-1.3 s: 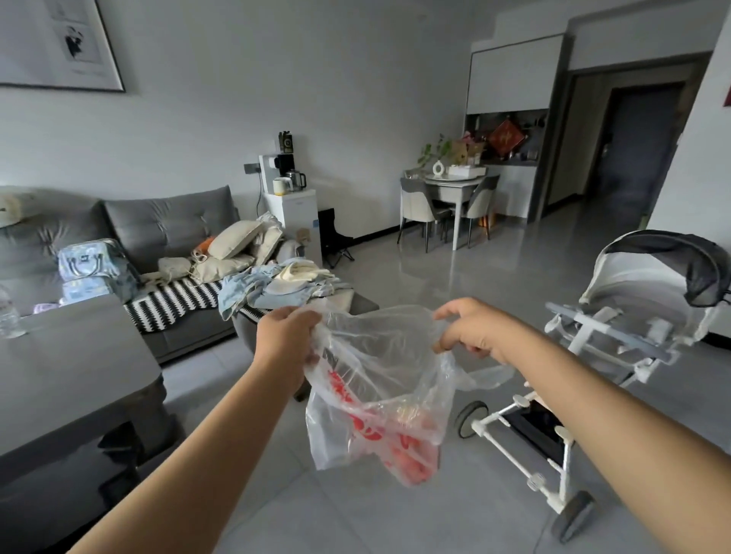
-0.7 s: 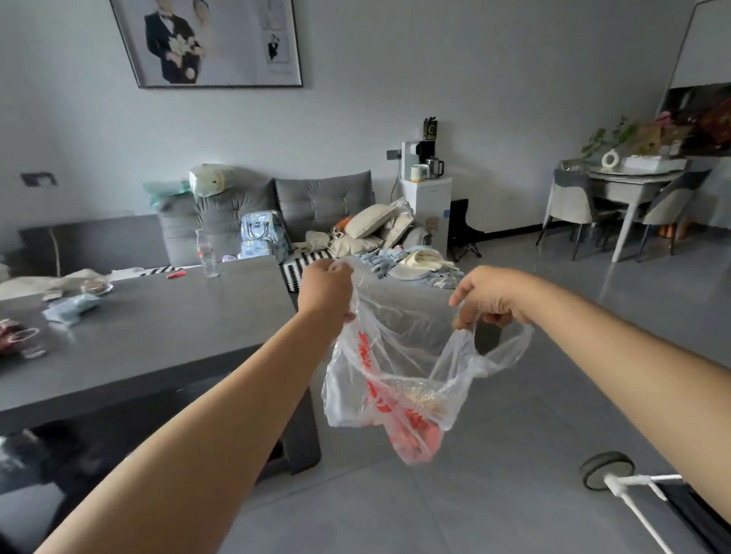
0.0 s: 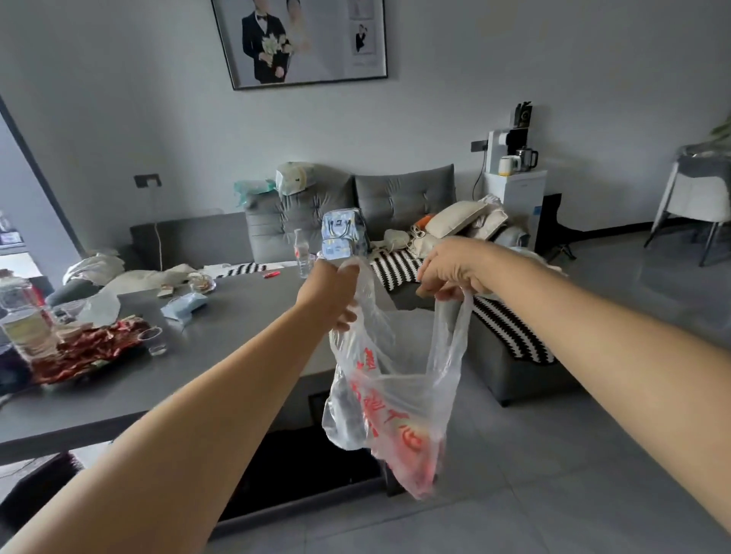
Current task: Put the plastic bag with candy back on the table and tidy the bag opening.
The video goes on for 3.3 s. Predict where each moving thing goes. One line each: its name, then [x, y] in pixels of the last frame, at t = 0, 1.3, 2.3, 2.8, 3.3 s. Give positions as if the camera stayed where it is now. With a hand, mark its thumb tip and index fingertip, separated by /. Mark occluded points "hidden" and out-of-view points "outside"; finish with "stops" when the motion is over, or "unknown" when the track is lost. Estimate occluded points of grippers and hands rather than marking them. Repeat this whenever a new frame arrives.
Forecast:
translucent plastic bag with red print and candy: [397, 394] [220, 273] [221, 279] [234, 297] [225, 293]
left hand: [353, 262]/[347, 275] [217, 229]/[213, 233] [222, 253]/[219, 260] [237, 295]/[239, 302] [242, 268]/[238, 275]
right hand: [423, 298]/[419, 289] [239, 239]/[240, 228] [231, 255]/[229, 255] unknown

